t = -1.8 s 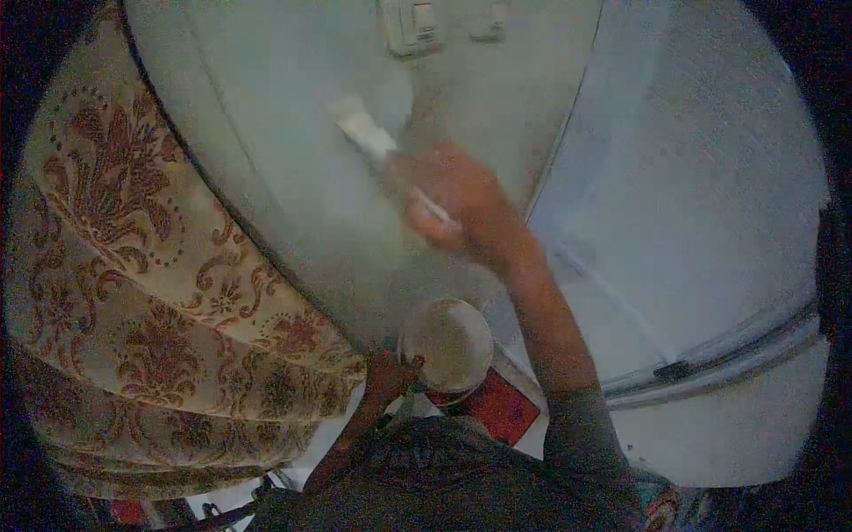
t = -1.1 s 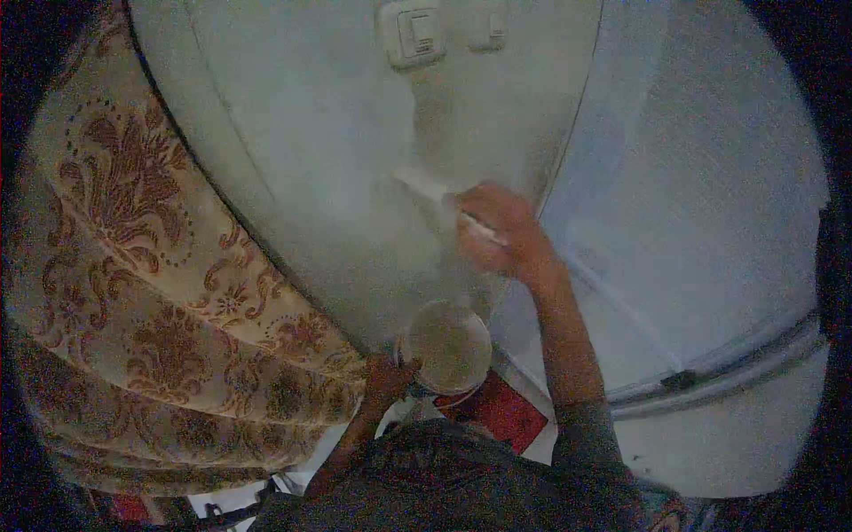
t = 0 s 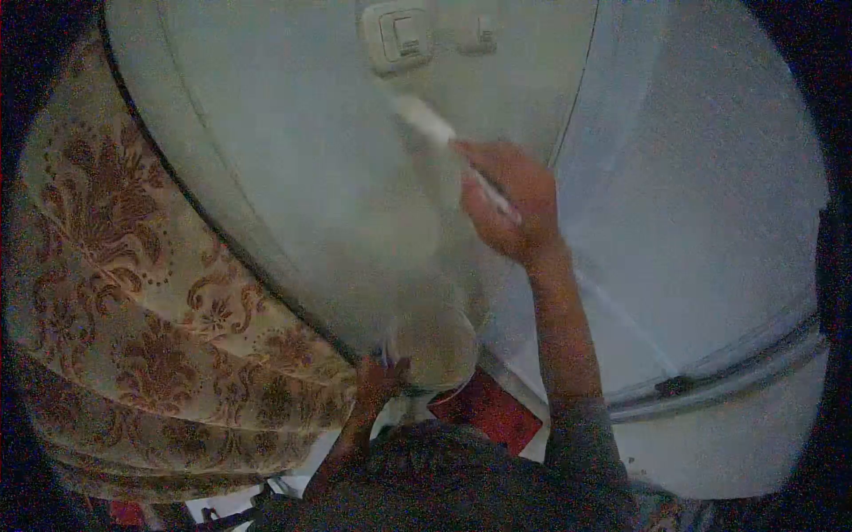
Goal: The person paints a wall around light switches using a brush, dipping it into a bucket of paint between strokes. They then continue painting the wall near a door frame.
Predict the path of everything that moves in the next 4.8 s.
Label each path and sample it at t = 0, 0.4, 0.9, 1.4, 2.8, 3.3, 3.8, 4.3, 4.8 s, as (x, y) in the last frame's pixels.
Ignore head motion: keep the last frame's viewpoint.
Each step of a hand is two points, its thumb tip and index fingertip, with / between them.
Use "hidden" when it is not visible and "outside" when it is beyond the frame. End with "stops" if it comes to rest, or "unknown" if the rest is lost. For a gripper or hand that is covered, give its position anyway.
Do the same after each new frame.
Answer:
white paintbrush: (455, 146) (461, 164) (500, 182) (494, 159) (523, 159) (496, 145) (503, 159) (509, 349) (461, 348)
small white paint bucket: (431, 348) (438, 348) (449, 353) (449, 349) (459, 346) (454, 347) (465, 347) (449, 356) (449, 357)
left hand: (406, 361)/(394, 372) (410, 364)/(390, 362) (419, 365)/(412, 363) (418, 366)/(416, 357) (422, 369)/(427, 352) (431, 362)/(414, 355) (436, 356)/(427, 363) (412, 380)/(393, 381) (417, 373)/(404, 360)
right hand: (467, 188)/(458, 153) (479, 190)/(464, 164) (512, 206)/(502, 181) (503, 178)/(498, 160) (528, 169)/(525, 153) (502, 172)/(499, 136) (514, 165)/(511, 158) (521, 341)/(523, 334) (452, 349)/(460, 333)

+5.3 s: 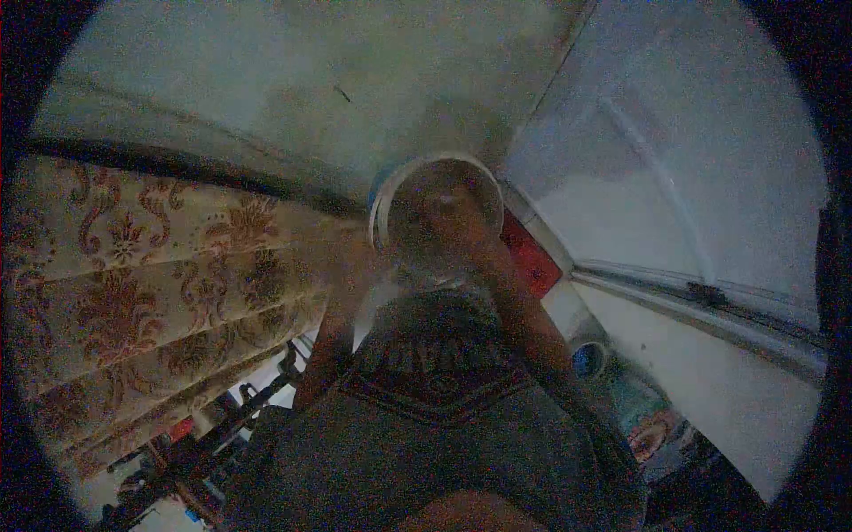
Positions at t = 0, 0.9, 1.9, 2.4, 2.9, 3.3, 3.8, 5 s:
white paintbrush: (442, 213) (468, 191) outside outside outside outside (428, 20) (372, 84)
small white paint bucket: (435, 217) (441, 190) (447, 193) (450, 202) (451, 215) (454, 216) (441, 227) (417, 219)
left hand: (384, 240)/(365, 235) (381, 217)/(371, 236) (411, 220)/(390, 219) (415, 228)/(395, 246) (422, 238)/(395, 251) (424, 238)/(397, 248) (414, 245)/(387, 261) (388, 237)/(366, 231)
right hand: (429, 227)/(433, 207) (480, 215)/(482, 203) (473, 12)/outside outside outside (512, 27)/outside (435, 52)/(427, 23) (392, 125)/(376, 95)

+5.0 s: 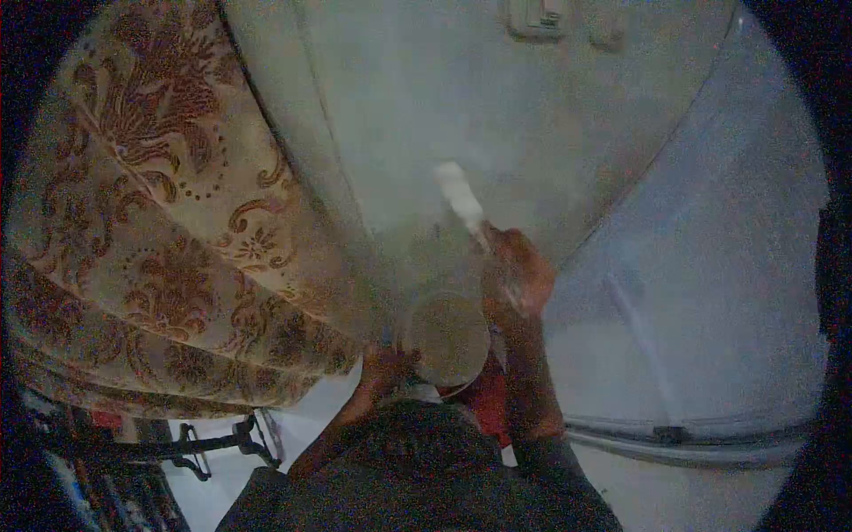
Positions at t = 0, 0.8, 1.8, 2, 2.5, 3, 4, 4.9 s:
white paintbrush: (477, 226) (503, 218) (551, 190) (500, 198) (512, 183) (559, 205) (562, 133) (496, 235)
small white paint bucket: (445, 340) (445, 340) (456, 342) (456, 342) (457, 337) (454, 347) (460, 353) (453, 356)
left hand: (417, 348)/(395, 337) (417, 354)/(406, 342) (429, 350)/(408, 341) (425, 353)/(406, 347) (429, 343)/(403, 354) (430, 357)/(404, 352) (433, 362)/(406, 364) (430, 360)/(409, 350)
right hand: (479, 261)/(477, 236) (497, 251)/(506, 225) (563, 210)/(559, 189) (513, 219)/(509, 201) (519, 210)/(518, 186) (574, 231)/(568, 204) (564, 189)/(572, 148) (504, 262)/(493, 221)

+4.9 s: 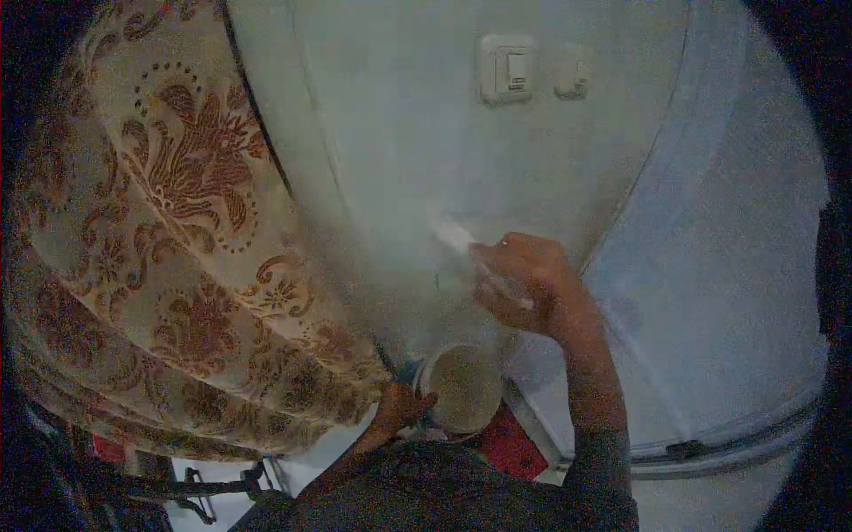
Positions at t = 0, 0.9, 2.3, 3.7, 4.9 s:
white paintbrush: (475, 258) (491, 144) (490, 169) (532, 219) (530, 235)
left hand: (438, 394)/(416, 388) (435, 398)/(413, 390) (438, 388)/(418, 393) (444, 380)/(426, 393) (454, 382)/(434, 381)
right hand: (486, 280)/(470, 246) (499, 188)/(497, 151) (497, 193)/(493, 163) (534, 238)/(526, 214) (532, 255)/(525, 227)

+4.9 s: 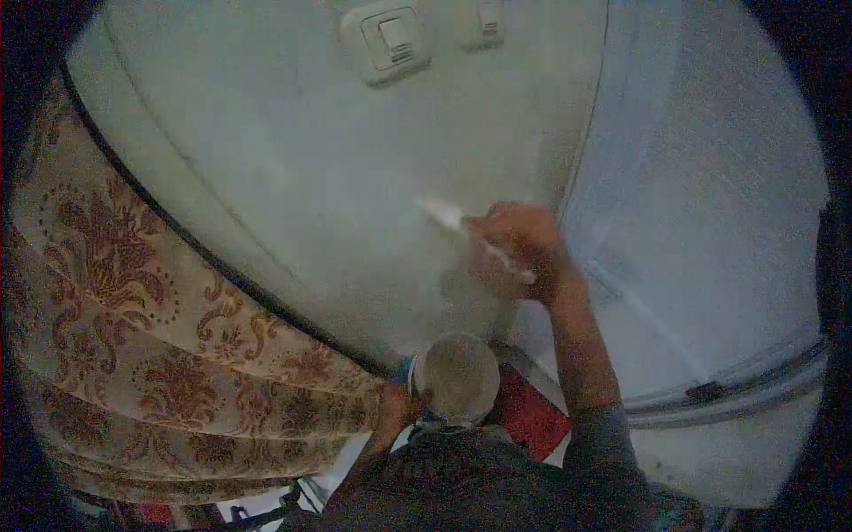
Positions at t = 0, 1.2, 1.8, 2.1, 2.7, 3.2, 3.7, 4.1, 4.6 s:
white paintbrush: (471, 231) (499, 211) (509, 190) (502, 161) (537, 138) (539, 161) (492, 207) (496, 189) (499, 148)
small white paint bucket: (455, 379) (462, 373) (458, 374) (454, 371) (460, 374) (467, 372) (462, 371) (469, 360) (471, 348)
left hand: (436, 386)/(417, 386) (437, 388)/(418, 396) (430, 381)/(414, 390) (431, 387)/(413, 395) (430, 394)/(413, 392) (440, 390)/(415, 392) (433, 380)/(413, 389) (434, 375)/(420, 390) (443, 359)/(420, 376)
right hand: (478, 253)/(464, 224) (501, 206)/(495, 203) (513, 188)/(508, 187) (514, 160)/(505, 161) (542, 149)/(543, 125) (538, 181)/(535, 160) (498, 210)/(491, 196) (488, 193)/(483, 177) (508, 154)/(503, 137)

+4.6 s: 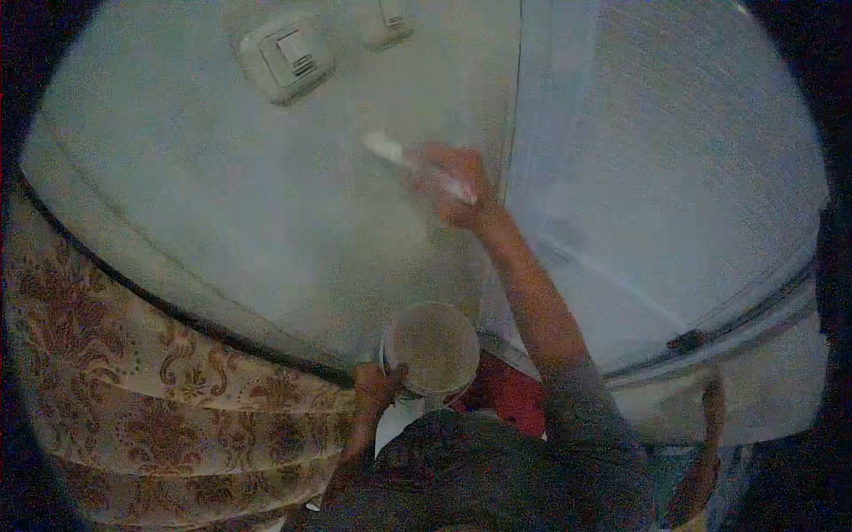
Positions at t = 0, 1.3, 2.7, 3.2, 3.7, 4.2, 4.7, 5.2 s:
white paintbrush: (415, 165) (457, 330) (476, 326) (410, 218) (396, 257) (421, 304) (473, 419) (473, 408)
small white paint bucket: (431, 350) (433, 329) (440, 337) (433, 351) (429, 353) (427, 364) (416, 388) (415, 373)
left hand: (406, 364)/(387, 383) (394, 381)/(381, 363) (391, 352)/(380, 355) (398, 386)/(393, 370) (400, 377)/(382, 359) (385, 391)/(371, 375) (374, 408)/(368, 398) (380, 389)/(364, 383)
right hand: (424, 169)/(418, 154) (452, 343)/(447, 330) (477, 333)/(471, 328) (423, 236)/(415, 214) (406, 270)/(388, 245) (416, 315)/(404, 289) (453, 424)/(453, 405) (453, 405)/(452, 392)

